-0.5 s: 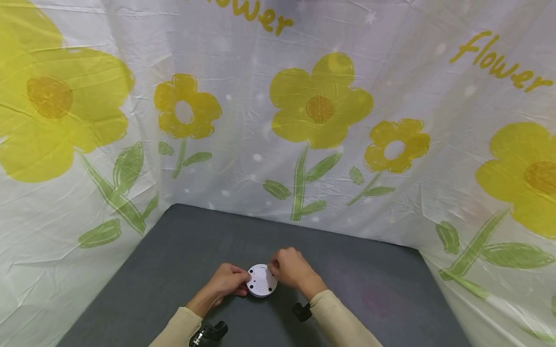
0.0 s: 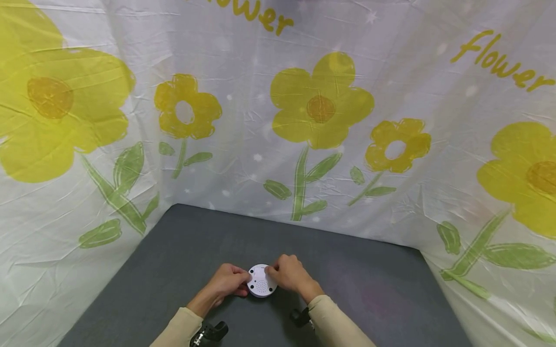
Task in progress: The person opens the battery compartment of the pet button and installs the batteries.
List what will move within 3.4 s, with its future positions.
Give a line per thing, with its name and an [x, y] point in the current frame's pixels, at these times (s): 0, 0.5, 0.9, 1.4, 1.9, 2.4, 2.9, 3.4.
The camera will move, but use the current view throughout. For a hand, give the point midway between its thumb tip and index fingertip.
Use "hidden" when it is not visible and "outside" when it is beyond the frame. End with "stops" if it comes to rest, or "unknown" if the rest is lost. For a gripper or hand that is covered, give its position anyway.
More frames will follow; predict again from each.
blue and white pet button: [261, 280] [262, 281] [261, 281] [262, 281] [268, 275] [279, 267] [288, 271] [285, 282]
left hand: [247, 278] [247, 278] [247, 278] [247, 279] [252, 268] [264, 261] [274, 266] [275, 275]
right hand: [264, 273] [264, 271] [265, 275] [269, 283] [275, 268] [285, 261] [293, 267] [289, 278]

